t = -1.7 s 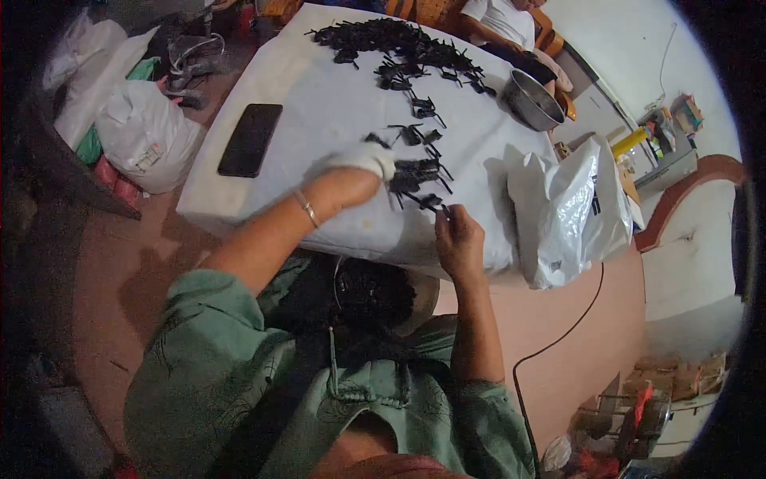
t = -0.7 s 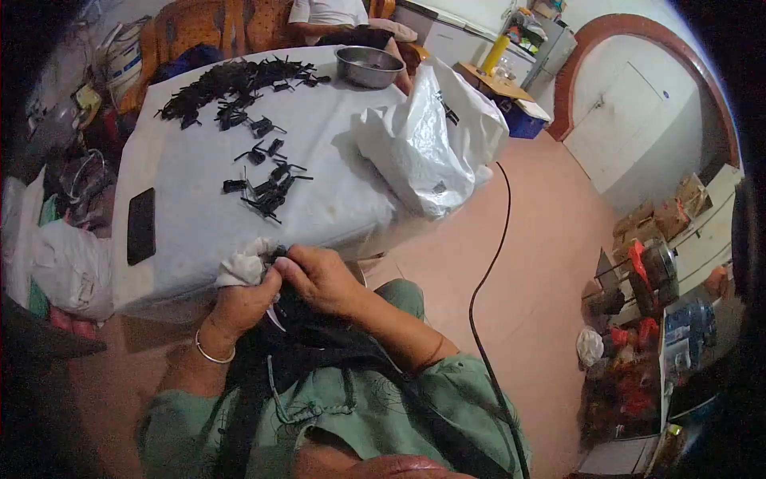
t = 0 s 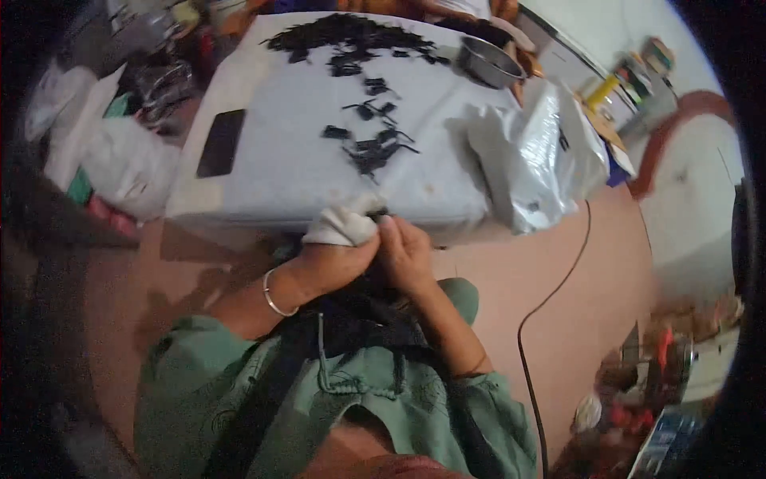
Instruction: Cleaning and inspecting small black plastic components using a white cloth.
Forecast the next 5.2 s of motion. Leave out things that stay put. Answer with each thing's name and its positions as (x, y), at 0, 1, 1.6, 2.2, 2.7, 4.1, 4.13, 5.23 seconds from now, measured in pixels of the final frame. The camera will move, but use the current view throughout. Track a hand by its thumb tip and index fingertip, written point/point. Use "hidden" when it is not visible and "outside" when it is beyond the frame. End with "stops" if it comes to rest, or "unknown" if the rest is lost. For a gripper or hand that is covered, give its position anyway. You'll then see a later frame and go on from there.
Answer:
white cloth: (342, 223) (333, 229) (326, 208) (335, 213) (325, 216) (325, 207) (327, 210) (336, 213)
black plastic component: (377, 216) (367, 217) (349, 200) (360, 213) hidden hidden hidden hidden
black plastic component: hidden (364, 164) (364, 164) (364, 164) (364, 164) (362, 200) (363, 202) (361, 209)
left hand: (372, 226)/(375, 206) (364, 228)/(367, 210) (351, 209)/(354, 189) (359, 224)/(364, 202) (359, 223)/(361, 205) (360, 213)/(364, 196) (361, 213)/(364, 194) (358, 221)/(363, 196)
right hand: (380, 220)/(372, 231) (370, 221)/(357, 229) (373, 237)/(373, 230) (366, 225)/(371, 233) (381, 208)/(385, 216) (365, 207)/(366, 220) (364, 208)/(364, 220) (361, 217)/(362, 229)

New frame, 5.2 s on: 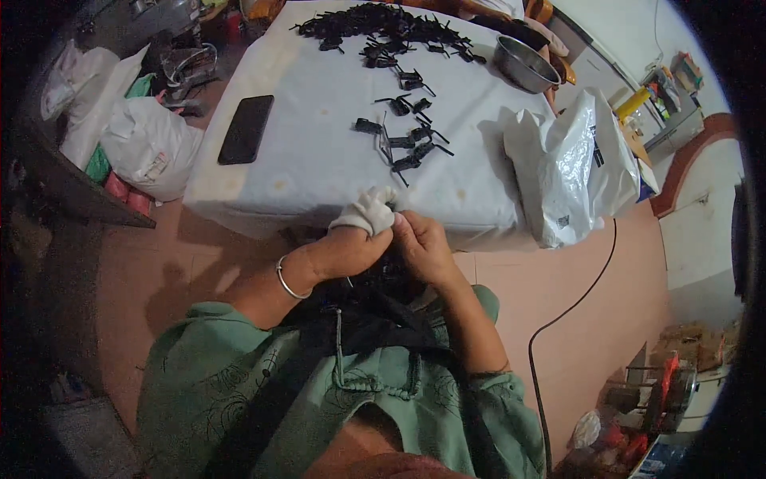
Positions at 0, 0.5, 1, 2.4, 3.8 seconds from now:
white cloth: (366, 212) (356, 215) (358, 185) (362, 200) (349, 196)
black plastic component: (405, 164) (405, 164) (390, 182) (389, 194) hidden
left hand: (389, 223)/(396, 196) (391, 225)/(394, 202) (387, 188)/(391, 169) (386, 209)/(392, 185) (379, 201)/(383, 188)
right hand: (393, 218)/(391, 230) (407, 201)/(411, 202) (397, 216)/(396, 211) (405, 219)/(404, 219) (398, 166)/(413, 169)

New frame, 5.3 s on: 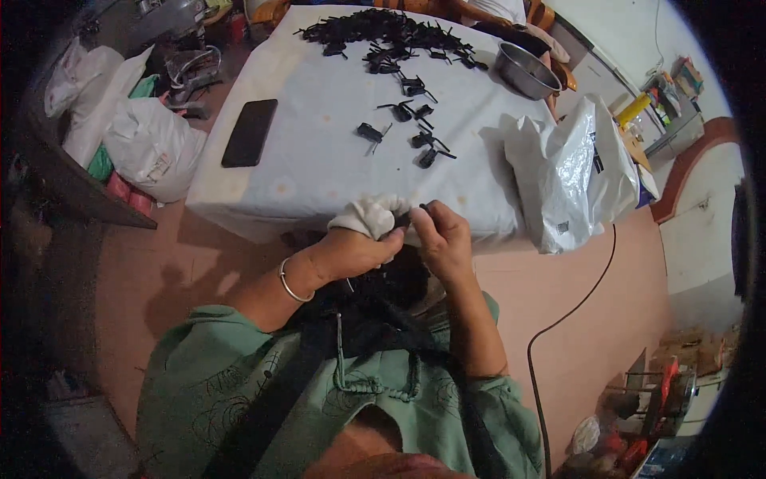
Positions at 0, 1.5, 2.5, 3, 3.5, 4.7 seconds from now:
white cloth: (367, 216) (375, 218) (360, 198) (366, 207) (364, 208) (366, 217)
black plastic component: (427, 158) (427, 158) (403, 221) (407, 209) stops
left hand: (404, 233)/(408, 221) (401, 228)/(404, 209) (388, 207)/(393, 190) (396, 216)/(404, 200) (397, 227)/(404, 209) (397, 224)/(402, 205)
right hand: (415, 209)/(418, 226) (399, 223)/(397, 234) (409, 230)/(417, 218) (392, 240)/(404, 223) (401, 225)/(409, 230) (403, 216)/(394, 228)

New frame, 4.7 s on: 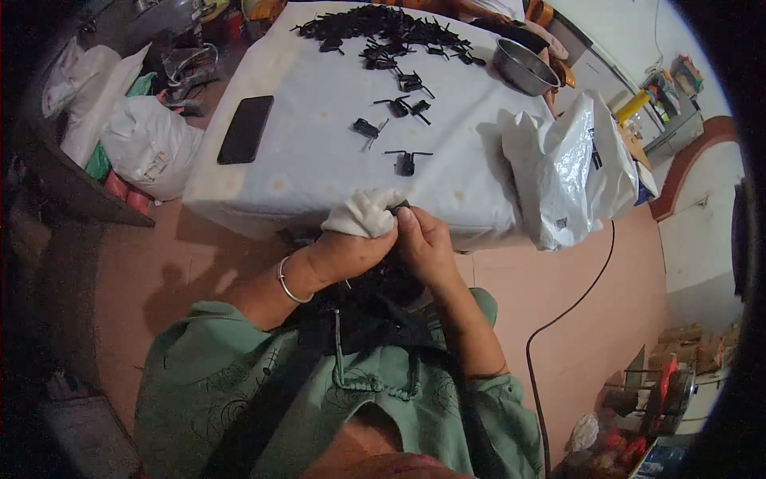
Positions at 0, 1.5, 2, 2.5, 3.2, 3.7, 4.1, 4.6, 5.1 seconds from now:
white cloth: (363, 213) (355, 211) (355, 210) (365, 224) (352, 218) (340, 194) (350, 202) (358, 214) (352, 213)
black plastic component: (400, 208) (393, 206) (381, 204) (396, 222) (382, 214) hidden hidden hidden hidden
black plastic component: (406, 163) (406, 163) (406, 163) (406, 163) (406, 163) (397, 190) (385, 206) (396, 210) (388, 203)
left hand: (394, 220)/(399, 200) (393, 216)/(392, 201) (373, 191)/(388, 187) (389, 235)/(400, 210) (379, 232)/(383, 216) (374, 203)/(383, 185) (387, 217)/(393, 202) (395, 224)/(394, 217) (386, 217)/(387, 206)
right hand: (400, 211)/(390, 224) (397, 213)/(386, 226) (393, 244)/(394, 228) (400, 226)/(406, 223) (395, 216)/(400, 232) (406, 201)/(419, 190) (388, 237)/(397, 221) (399, 216)/(398, 229) (397, 210)/(387, 221)

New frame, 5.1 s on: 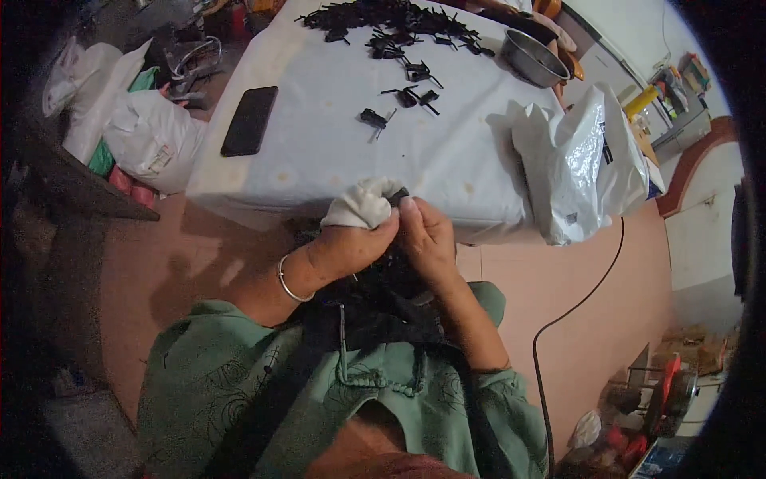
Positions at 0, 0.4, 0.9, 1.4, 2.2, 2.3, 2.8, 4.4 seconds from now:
white cloth: (360, 205) (363, 197) (368, 201) (366, 208) (342, 135) (347, 143) (369, 154) (366, 174)
black plastic component: (373, 119) (373, 119) (373, 119) (373, 119) (378, 131) (376, 141) (405, 152) (392, 170)
left hand: (396, 210)/(396, 199) (391, 205)/(395, 194) (394, 217)/(397, 205) (395, 218)/(393, 209) (378, 141)/(370, 119) (381, 152)/(374, 130) (395, 169)/(399, 154) (393, 184)/(398, 161)
right hand: (407, 203)/(396, 214) (409, 223)/(414, 214) (406, 212)/(408, 225) (395, 206)/(391, 223) (396, 169)/(396, 162) (396, 178)/(392, 168) (403, 167)/(416, 159) (402, 194)/(403, 190)

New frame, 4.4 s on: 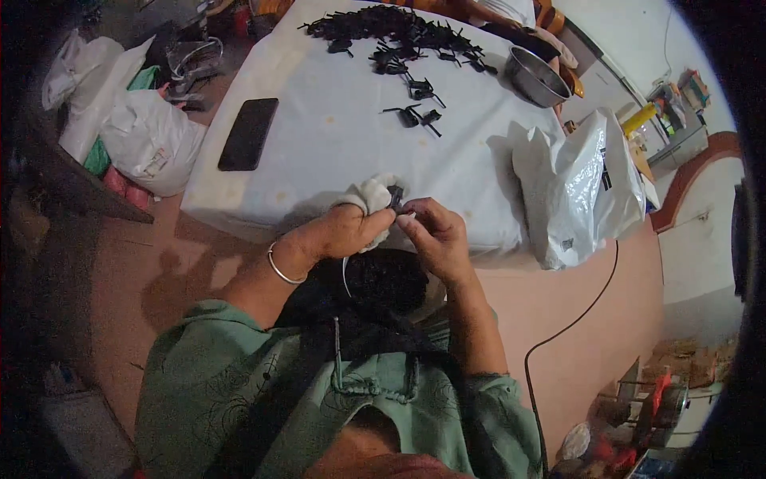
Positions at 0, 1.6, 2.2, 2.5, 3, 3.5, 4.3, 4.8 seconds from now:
white cloth: (367, 198) (329, 77) (338, 14) (398, 54) (403, 116) (386, 195) (386, 239) (380, 254)
bunch of black plastic components: (376, 46) (376, 46) (369, 43) (413, 90) (431, 162) (423, 151) stops
black plastic component: hidden hidden hidden hidden (455, 219) (456, 210) (424, 241) (414, 250)
left hand: (395, 210)/(400, 185) (358, 86)/(345, 91) (363, 22)/(355, 29) (417, 72)/(413, 66) (432, 143)/(430, 123) (422, 198)/(424, 193) (424, 255)/(415, 255) (408, 263)/(412, 251)
right hand: (402, 219)/(404, 214) (452, 178)/(459, 186) (452, 210)/(456, 203) (450, 197)/(453, 200) (479, 212)/(484, 213) (446, 247)/(453, 244) (428, 251)/(425, 264) (417, 247)/(400, 252)

